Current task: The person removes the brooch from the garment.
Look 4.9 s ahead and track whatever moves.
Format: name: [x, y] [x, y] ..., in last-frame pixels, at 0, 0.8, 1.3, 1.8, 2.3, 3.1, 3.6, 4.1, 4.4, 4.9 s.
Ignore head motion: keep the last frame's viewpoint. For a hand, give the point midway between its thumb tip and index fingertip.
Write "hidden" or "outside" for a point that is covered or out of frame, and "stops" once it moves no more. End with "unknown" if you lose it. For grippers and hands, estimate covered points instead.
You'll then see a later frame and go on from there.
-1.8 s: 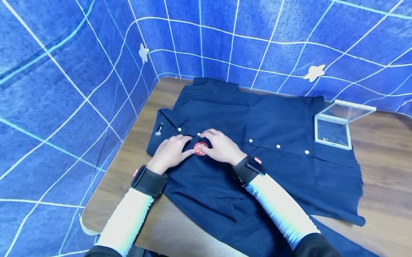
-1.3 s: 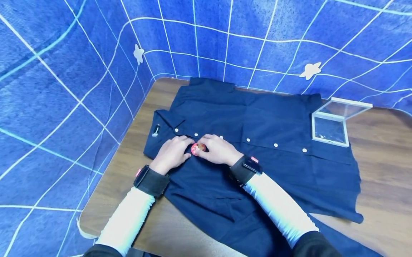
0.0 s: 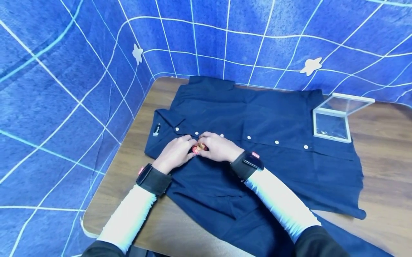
left hand: [192, 149] [195, 146] [194, 144] [193, 143] [193, 144] [191, 145] [191, 143] stops

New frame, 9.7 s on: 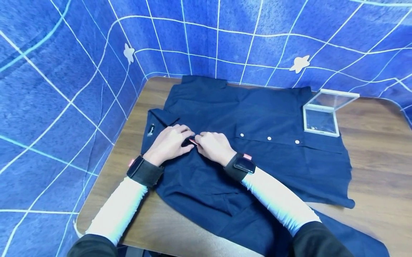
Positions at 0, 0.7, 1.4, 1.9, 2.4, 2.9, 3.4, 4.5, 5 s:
round red brooch with a star: [194, 142] [204, 143] [225, 143] [245, 141] [259, 131] [261, 126] [258, 121] [271, 131] [270, 130]
left hand: [189, 140] [197, 141] [216, 140] [235, 140] [247, 132] [248, 126] [244, 123] [255, 131] [254, 130]
right hand: [194, 144] [207, 144] [228, 145] [249, 142] [263, 134] [265, 127] [267, 124] [264, 127] [263, 129]

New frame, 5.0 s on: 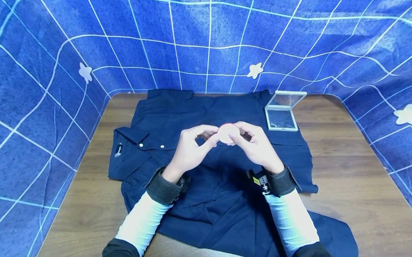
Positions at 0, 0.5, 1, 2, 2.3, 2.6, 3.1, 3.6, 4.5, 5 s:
round red brooch with a star: [229, 133] [229, 134] [230, 135] [229, 135] [228, 135] [228, 135] [228, 134] [228, 134] [227, 132] [213, 121]
left hand: [215, 135] [215, 135] [215, 136] [216, 136] [215, 137] [215, 136] [215, 135] [215, 135] [214, 133] [201, 124]

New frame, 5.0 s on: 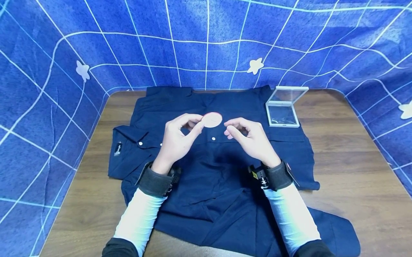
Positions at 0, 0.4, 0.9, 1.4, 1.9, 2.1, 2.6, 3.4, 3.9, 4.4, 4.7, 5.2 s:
round red brooch with a star: [212, 119] [213, 121] [217, 126] [219, 125] [218, 127] [217, 128] [215, 127] [213, 124] [220, 130] [220, 130] [233, 126] [275, 118]
left hand: [199, 122] [200, 122] [205, 126] [204, 125] [206, 125] [205, 124] [204, 124] [201, 122] [208, 128] [208, 126] [216, 128] [258, 128]
right hand: [223, 127] [221, 127] [221, 128] [223, 128] [221, 129] [220, 129] [220, 128] [220, 126] [220, 129] [221, 129] [234, 126] [273, 117]

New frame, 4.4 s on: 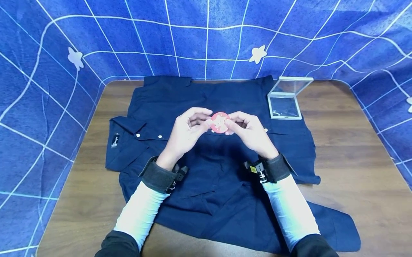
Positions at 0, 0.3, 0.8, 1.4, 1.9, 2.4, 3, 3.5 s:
round red brooch with a star: [220, 123] [234, 118] [277, 110] [288, 101] [286, 104] stops
left hand: [208, 118] [216, 121] [259, 121] [277, 122] [281, 124] [278, 124] [277, 124] [274, 123]
right hand: [221, 122] [235, 119] [275, 110] [286, 102] [284, 105] [284, 108] stops

